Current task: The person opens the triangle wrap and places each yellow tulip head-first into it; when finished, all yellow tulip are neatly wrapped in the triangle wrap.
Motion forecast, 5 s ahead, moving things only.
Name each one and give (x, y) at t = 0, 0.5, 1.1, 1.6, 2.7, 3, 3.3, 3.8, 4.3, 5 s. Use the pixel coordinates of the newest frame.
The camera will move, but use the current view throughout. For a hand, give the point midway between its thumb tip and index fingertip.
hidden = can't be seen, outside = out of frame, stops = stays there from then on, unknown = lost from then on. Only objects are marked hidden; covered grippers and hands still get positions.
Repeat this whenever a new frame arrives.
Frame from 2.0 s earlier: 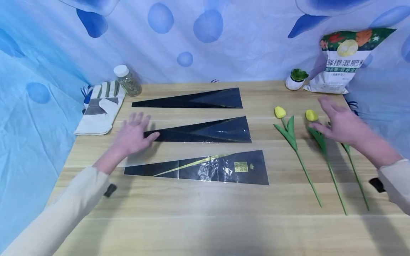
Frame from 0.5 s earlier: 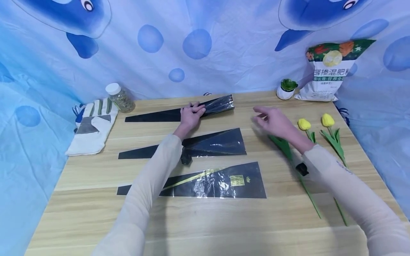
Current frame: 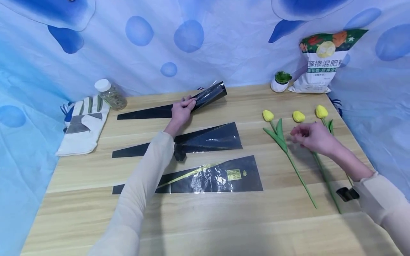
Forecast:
yellow tulip: (284, 146) (284, 146) (285, 148) (287, 126) (276, 80) (272, 79) (272, 72) (283, 52) (255, 71) (241, 94)
right hand: (289, 136) (286, 153) (285, 151) (284, 130) (268, 88) (263, 86) (263, 78) (271, 56) (246, 75) (230, 92)

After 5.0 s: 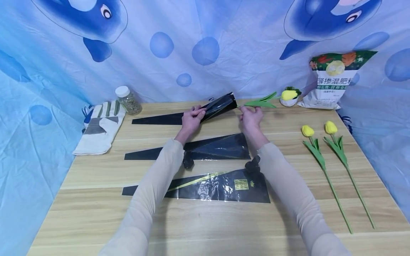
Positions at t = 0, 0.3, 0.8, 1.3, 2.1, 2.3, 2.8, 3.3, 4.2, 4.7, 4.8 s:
yellow tulip: (253, 104) (253, 106) (248, 110) (247, 114) (244, 116) (244, 116) (244, 116) (245, 116) (244, 115) (239, 115) (238, 115)
right hand: (241, 103) (240, 105) (233, 112) (234, 118) (242, 121) (250, 117) (266, 112) (264, 114) (263, 111) (257, 113) (255, 114)

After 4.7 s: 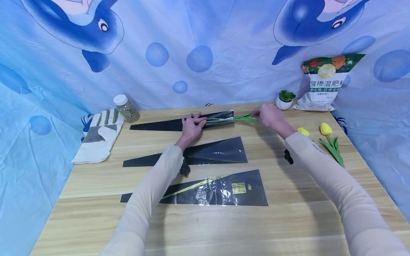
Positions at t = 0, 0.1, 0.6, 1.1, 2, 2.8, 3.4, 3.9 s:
yellow tulip: (235, 119) (234, 119) (226, 121) (220, 122) (218, 123) stops
left hand: (202, 119) (202, 119) (204, 120) (207, 121) (208, 121) (209, 120) stops
right hand: (252, 117) (250, 117) (243, 119) (238, 120) (246, 117) (243, 118) (237, 118) (236, 115)

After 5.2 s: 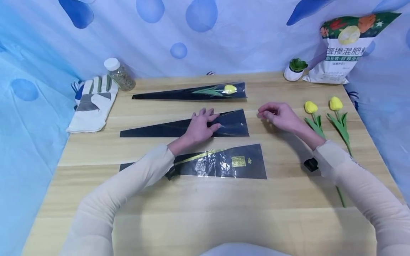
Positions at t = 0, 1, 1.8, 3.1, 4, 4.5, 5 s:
yellow tulip: (320, 133) (320, 133) (320, 133) (320, 133) (323, 143) (321, 137) (315, 124)
right hand: (260, 112) (260, 118) (259, 118) (329, 148) (323, 150) (319, 142) (312, 130)

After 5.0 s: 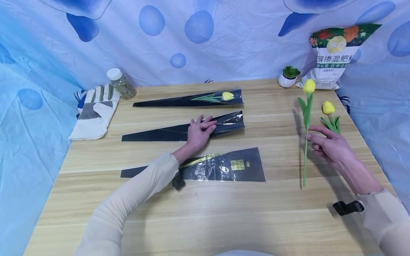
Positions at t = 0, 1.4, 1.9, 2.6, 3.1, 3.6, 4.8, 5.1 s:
yellow tulip: (307, 124) (305, 93) (297, 97) (280, 108) (271, 114) (265, 118) (261, 121) (261, 121)
left hand: (212, 124) (212, 124) (212, 124) (214, 124) (218, 123) stops
right hand: (306, 132) (293, 101) (283, 103) (267, 112) (258, 118) (252, 121) (279, 109) (280, 113)

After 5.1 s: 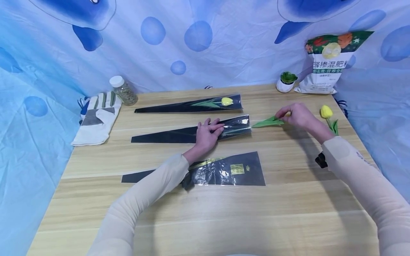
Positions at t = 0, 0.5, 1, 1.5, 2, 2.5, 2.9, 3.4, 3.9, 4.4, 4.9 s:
yellow tulip: (259, 124) (259, 125) (258, 125) (254, 126) (244, 128) (234, 129) (233, 129) (233, 130) (233, 130) (231, 129) (230, 127)
right hand: (278, 117) (278, 119) (277, 119) (271, 121) (259, 126) (249, 128) (248, 128) (262, 126) (264, 127) (257, 126) (251, 126)

